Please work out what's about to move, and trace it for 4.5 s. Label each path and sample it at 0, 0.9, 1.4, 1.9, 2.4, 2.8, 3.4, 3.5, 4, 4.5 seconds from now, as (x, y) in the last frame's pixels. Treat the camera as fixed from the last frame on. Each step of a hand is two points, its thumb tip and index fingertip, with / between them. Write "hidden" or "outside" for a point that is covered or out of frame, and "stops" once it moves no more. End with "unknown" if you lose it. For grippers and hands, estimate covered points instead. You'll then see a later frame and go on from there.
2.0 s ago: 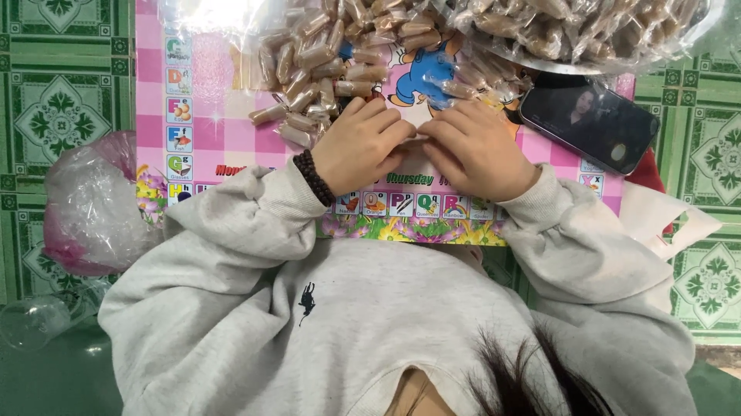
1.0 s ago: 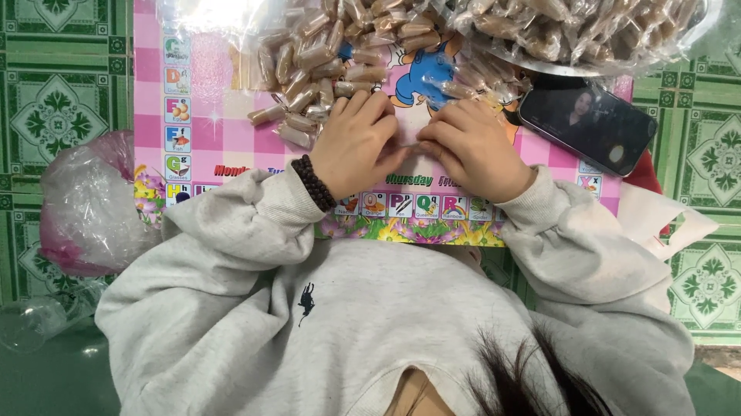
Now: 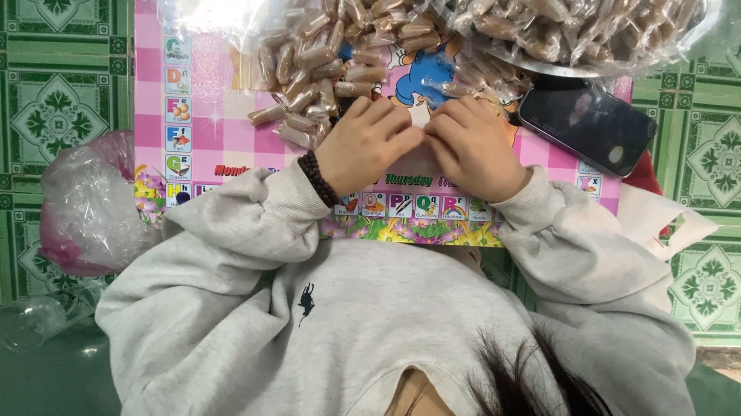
left hand: (413, 133)/(408, 137) (405, 138)/(399, 132) (406, 123)/(410, 121) (405, 126)/(401, 127) (408, 132)/(399, 124) (404, 139)/(404, 139) (399, 130)/(417, 122) (402, 134)/(421, 119) (415, 148)/(427, 132) (407, 142)/(432, 115)
right hand: (423, 135)/(429, 135) (419, 142)/(426, 135) (421, 132)/(426, 128) (422, 128)/(429, 123) (422, 131)/(428, 124) (431, 141)/(422, 129) (432, 146)/(427, 134) (434, 138)/(433, 126) (447, 134)/(440, 166) (445, 134)/(436, 137)

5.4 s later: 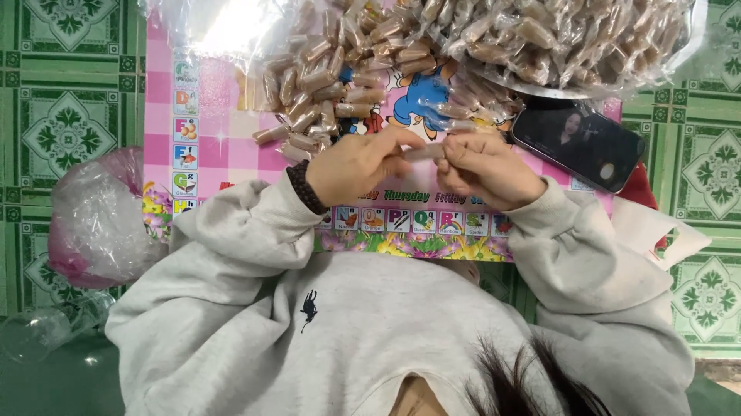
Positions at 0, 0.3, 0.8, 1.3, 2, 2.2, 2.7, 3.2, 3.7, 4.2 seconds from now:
brown candy in clear wrap: (424, 153) (408, 160) (423, 160) (408, 157) hidden hidden hidden hidden hidden hidden
left hand: (408, 161)/(420, 144) (400, 134)/(395, 155) (408, 172)/(432, 140) (398, 131)/(392, 164) (277, 37)/(273, 41) (298, 35)/(284, 32) (287, 31)/(288, 30) (303, 43)/(301, 48) (311, 48)/(300, 47) (302, 49)/(314, 65)
right hand: (444, 143)/(439, 171) (422, 177)/(414, 139) (441, 145)/(443, 180) (426, 171)/(416, 146) (479, 100)/(486, 97) (425, 228)/(404, 243) (365, 399)/outside (377, 218)/(368, 234) (335, 386)/(324, 391) (411, 176)/(399, 171)

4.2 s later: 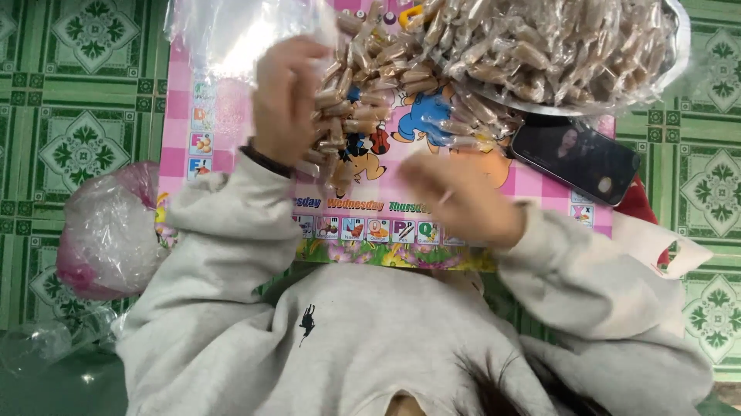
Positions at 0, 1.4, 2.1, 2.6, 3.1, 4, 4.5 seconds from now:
brown candy in clear wrap: hidden hidden (408, 120) (284, 41) (334, 88) (415, 166) (413, 160)
left hand: (311, 69)/(321, 84) (401, 121)/(391, 114) (400, 126)/(409, 118) (272, 45)/(272, 51) (413, 163)/(410, 155) (406, 161)/(412, 149) (405, 170)/(397, 157)
right hand: (412, 187)/(400, 182) (420, 166)/(432, 144) (450, 142)/(464, 123) (448, 149)/(437, 146) (444, 149)/(440, 136) (437, 161)/(434, 145) (424, 181)/(415, 160)

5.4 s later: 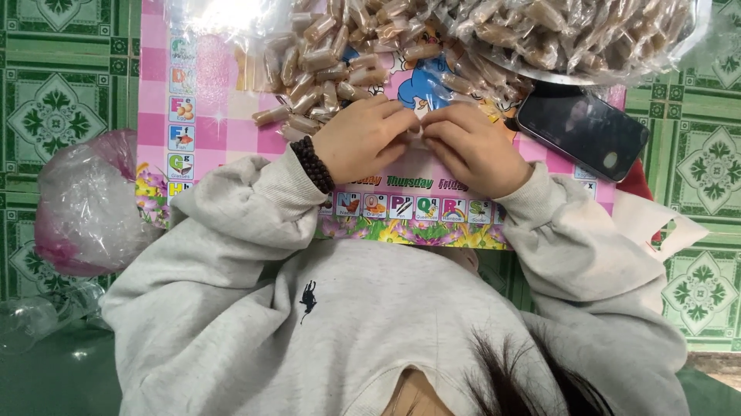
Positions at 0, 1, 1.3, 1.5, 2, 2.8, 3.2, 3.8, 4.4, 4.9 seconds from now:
left hand: (405, 146)/(414, 128) (404, 151)/(408, 133) (405, 144)/(402, 133) (407, 144)/(404, 134) (407, 139)/(412, 128) (408, 139)/(404, 131) (412, 131)/(401, 130) (409, 124)/(405, 124) (414, 127)/(406, 121) (417, 138)/(409, 127)
right hand: (429, 142)/(423, 136) (429, 142)/(429, 133) (422, 147)/(423, 136) (422, 145)/(424, 136) (427, 138)/(427, 130) (427, 131)/(428, 127) (424, 138)/(427, 133) (428, 128)/(425, 116) (432, 125)/(430, 119) (443, 130)/(430, 121)

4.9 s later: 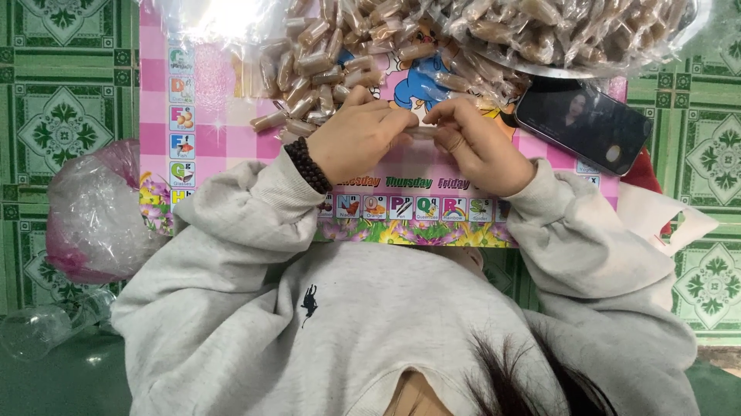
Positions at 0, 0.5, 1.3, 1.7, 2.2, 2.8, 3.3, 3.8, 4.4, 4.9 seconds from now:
brown candy in clear wrap: (421, 133) (419, 135) (416, 141) (414, 142) (416, 140) (442, 152) (423, 139) (429, 130) (433, 126) (427, 127)
left hand: (413, 138)/(405, 127) (410, 142)/(407, 126) (409, 150)/(405, 138) (409, 155)/(409, 148) (407, 143)/(414, 124) (426, 162)/(442, 138) (415, 134)/(411, 149) (422, 132)/(419, 119) (422, 138)/(425, 119) (418, 130)/(427, 85)
right hand: (438, 129)/(425, 121) (436, 138)/(420, 124) (431, 145)/(432, 146) (433, 144)/(422, 142) (432, 143)/(428, 130) (450, 137)/(452, 174) (436, 145)/(427, 127) (439, 137)/(419, 116) (449, 116)/(439, 142) (445, 127)/(439, 119)

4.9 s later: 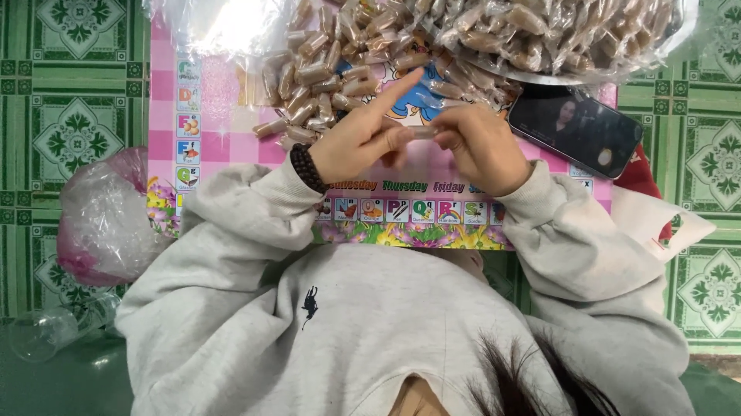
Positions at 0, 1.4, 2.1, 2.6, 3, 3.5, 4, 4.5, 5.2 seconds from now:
brown candy piece: hidden hidden hidden hidden (408, 112) (423, 134) (426, 126) (426, 125) (418, 121)
left hand: (411, 134)/(420, 92) (361, 83)/(375, 68) (399, 99)/(394, 97) (250, 36)/(249, 50) unknown
right hand: (439, 132)/(433, 124) (475, 83)/(475, 77) (477, 91)/(470, 88) (396, 113)/(384, 103) (412, 115)/(407, 118) (432, 129)/(416, 123) (433, 123)/(420, 118) (430, 121)/(414, 115) (418, 125)/(415, 117)

